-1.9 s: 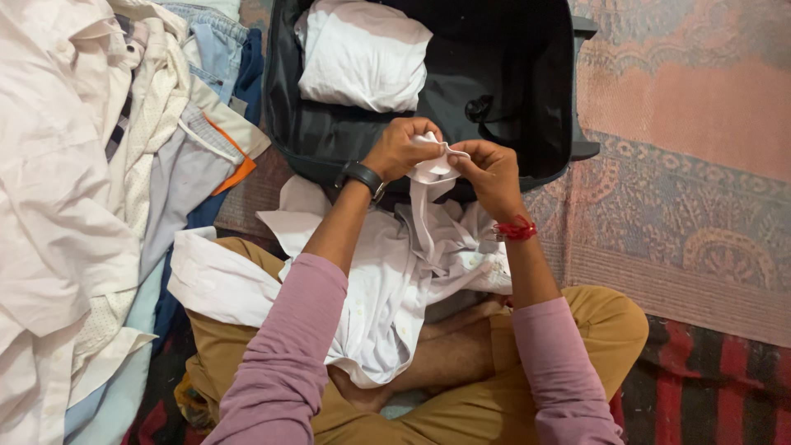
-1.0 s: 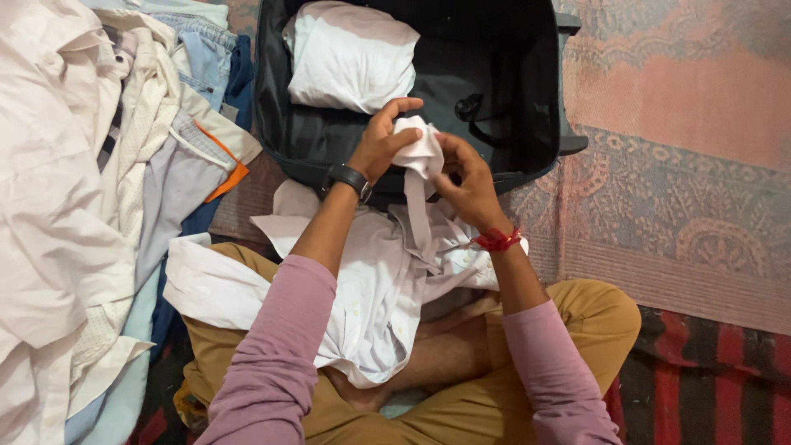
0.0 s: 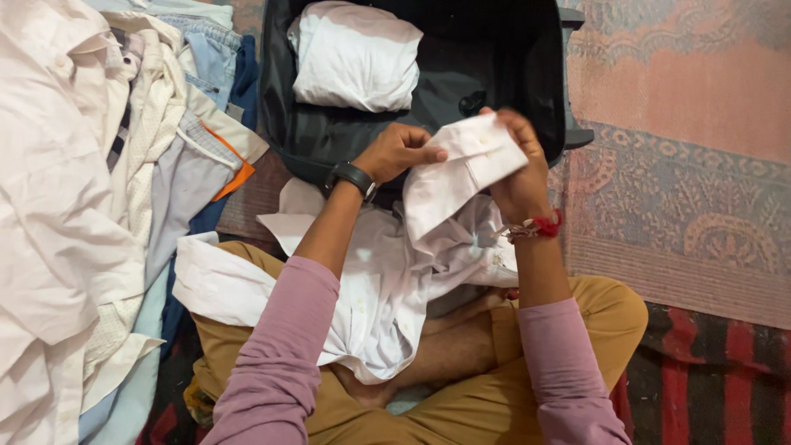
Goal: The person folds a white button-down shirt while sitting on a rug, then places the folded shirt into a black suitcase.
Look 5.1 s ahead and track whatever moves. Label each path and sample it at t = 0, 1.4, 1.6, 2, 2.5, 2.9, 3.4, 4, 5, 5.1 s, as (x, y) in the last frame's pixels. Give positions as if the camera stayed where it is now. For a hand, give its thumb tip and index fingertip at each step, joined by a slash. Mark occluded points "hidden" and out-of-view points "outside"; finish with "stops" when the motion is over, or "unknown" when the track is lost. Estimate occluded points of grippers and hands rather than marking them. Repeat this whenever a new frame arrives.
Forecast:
left hand: (444, 156)/(436, 159) (427, 152)/(429, 143) (425, 133)/(426, 145) (430, 148)/(421, 130) (427, 145)/(415, 124) (425, 147)/(417, 125) (432, 149)/(417, 123) (432, 146)/(410, 96) (425, 138)/(408, 85) (421, 139)/(403, 82)
right hand: (508, 128)/(501, 117) (431, 159)/(447, 152) (442, 156)/(448, 154) (431, 163)/(436, 155) (436, 158)/(439, 151) (435, 163)/(439, 155) (423, 165)/(437, 161) (432, 163)/(438, 160) (431, 159)/(436, 156) (429, 159)/(434, 149)

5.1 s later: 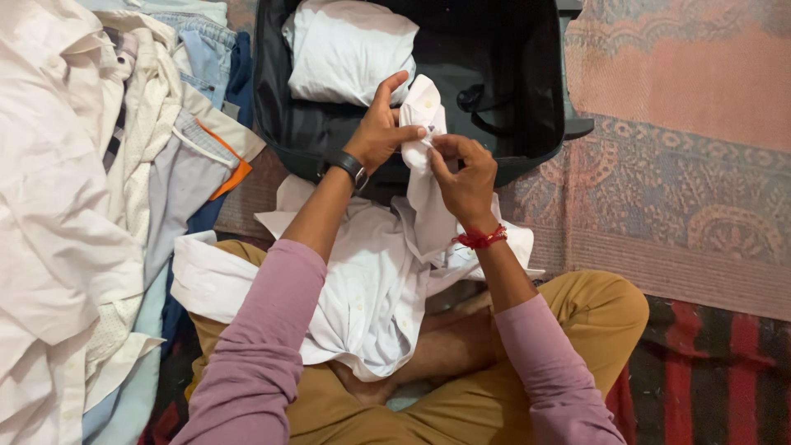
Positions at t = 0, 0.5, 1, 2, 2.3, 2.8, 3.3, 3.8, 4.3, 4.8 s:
left hand: (423, 133)/(404, 75) (426, 141)/(401, 74) (425, 141)/(390, 79) (430, 145)/(415, 90) (426, 142)/(431, 103) (430, 132)/(419, 97) (428, 129)/(425, 98) (420, 128)/(432, 102) (429, 131)/(436, 108) (433, 135)/(441, 118)
right hand: (431, 152)/(436, 142) (430, 155)/(435, 150) (430, 157)/(435, 152) (445, 150)/(456, 140) (428, 151)/(438, 145) (426, 155)/(439, 139) (434, 150)/(436, 145) (431, 145)/(446, 139) stops

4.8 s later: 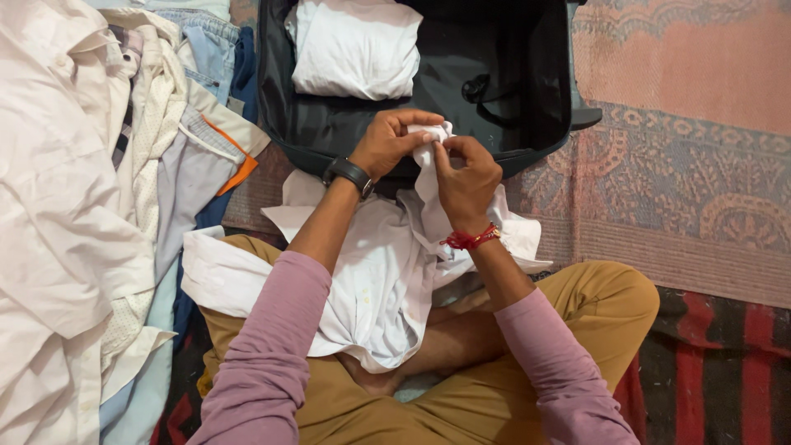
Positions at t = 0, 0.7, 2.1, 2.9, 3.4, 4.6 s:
left hand: (432, 137)/(441, 120) (432, 134)/(407, 81) (434, 133)/(417, 86) stops
right hand: (437, 142)/(445, 141) (426, 152)/(432, 152) (432, 151)/(438, 144) (439, 150)/(446, 146) (439, 151)/(446, 148) (444, 133)/(446, 134)

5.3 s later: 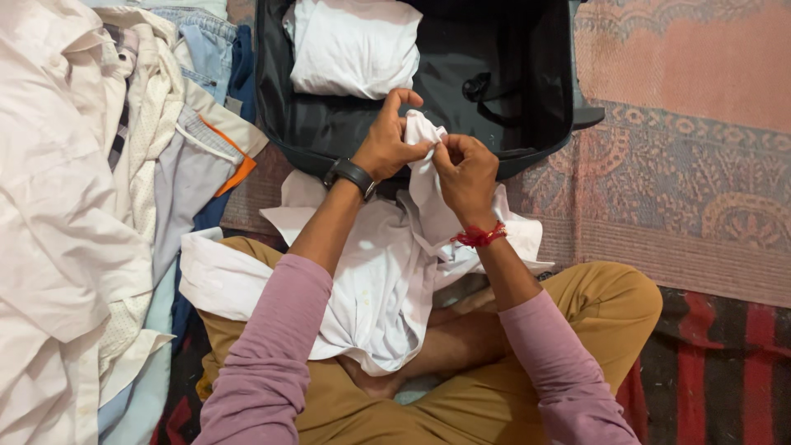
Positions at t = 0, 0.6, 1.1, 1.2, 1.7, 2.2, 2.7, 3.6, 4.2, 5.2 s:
left hand: (430, 143)/(419, 103) (425, 141)/(412, 120) (429, 144)/(426, 109) (430, 143)/(425, 110) (430, 143)/(424, 109) (429, 144)/(422, 105) (448, 141)/(431, 117) (433, 102)/(400, 76) (426, 106)/(418, 83) (441, 102)/(440, 102)
right hand: (439, 142)/(443, 141) (433, 139)/(435, 140) (439, 141)/(438, 147) (441, 140)/(438, 147) (438, 142)/(436, 150) (436, 146)/(439, 146) (636, 92)/(633, 70) (503, 147)/(488, 144) (460, 154)/(460, 123) (447, 156)/(460, 132)

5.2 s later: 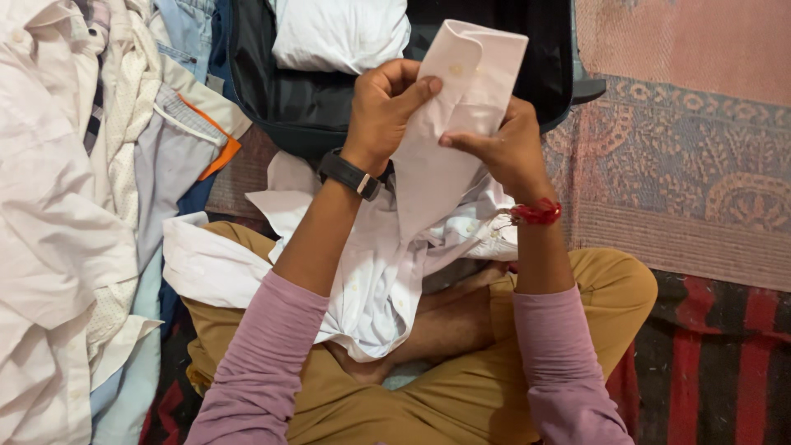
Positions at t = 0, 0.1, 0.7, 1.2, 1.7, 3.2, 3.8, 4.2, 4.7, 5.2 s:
white button-down shirt: (394, 247) (393, 248) (384, 246) (388, 250) (396, 201) (414, 185) (417, 194) (432, 204) (426, 194) (445, 192)
left hand: (437, 80)/(435, 80) (434, 78)/(425, 81) (330, 140)/(347, 151) (360, 213)/(363, 198) (239, 167)/(216, 160) (273, 211)/(265, 204) (265, 193)/(261, 193) (345, 229)/(338, 221) (313, 190)/(314, 187) (338, 172)/(341, 165)
right hand: (443, 139)/(457, 113) (452, 129)/(459, 100) (438, 97)/(451, 89) (456, 206)/(489, 163) (592, 133)/(584, 140) (554, 147)/(555, 143) (454, 193)/(439, 180) (474, 201)/(487, 182) (436, 184)/(440, 180) (389, 209)/(385, 196)

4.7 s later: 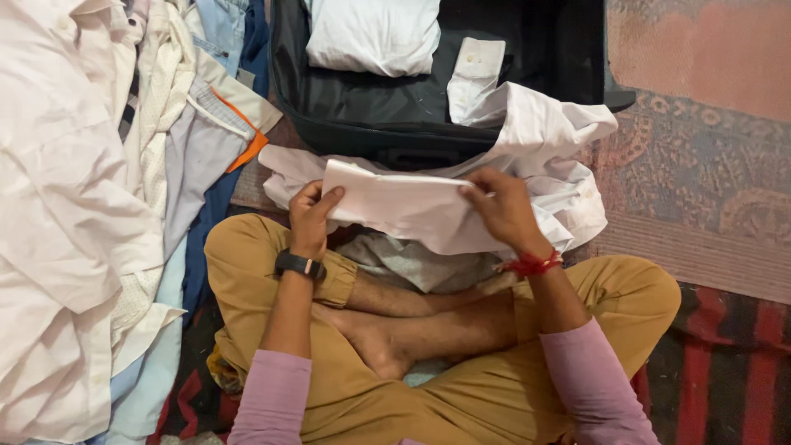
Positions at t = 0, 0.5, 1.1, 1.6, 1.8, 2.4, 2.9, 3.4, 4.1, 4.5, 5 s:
white button-down shirt: (451, 200) (473, 199) (457, 193) (446, 194) (449, 197) (468, 195) (479, 179) stops
left hand: (338, 191)/(340, 188) (370, 174)/(372, 168) (375, 197)/(387, 192) (373, 209)/(379, 195) (357, 213)/(379, 204) (412, 161)/(394, 171) (437, 56)/(433, 41) (452, 72)/(441, 68) (449, 78)/(437, 61) (447, 78)/(432, 57) (447, 78)/(438, 53)
right hand: (463, 190)/(466, 186) (416, 213)/(412, 200) (439, 191)/(429, 177) (438, 190)/(441, 168) (448, 188)/(437, 174) (487, 141)/(487, 139) (477, 59)/(482, 56) (460, 76)/(469, 70) (457, 82)/(457, 73) stops

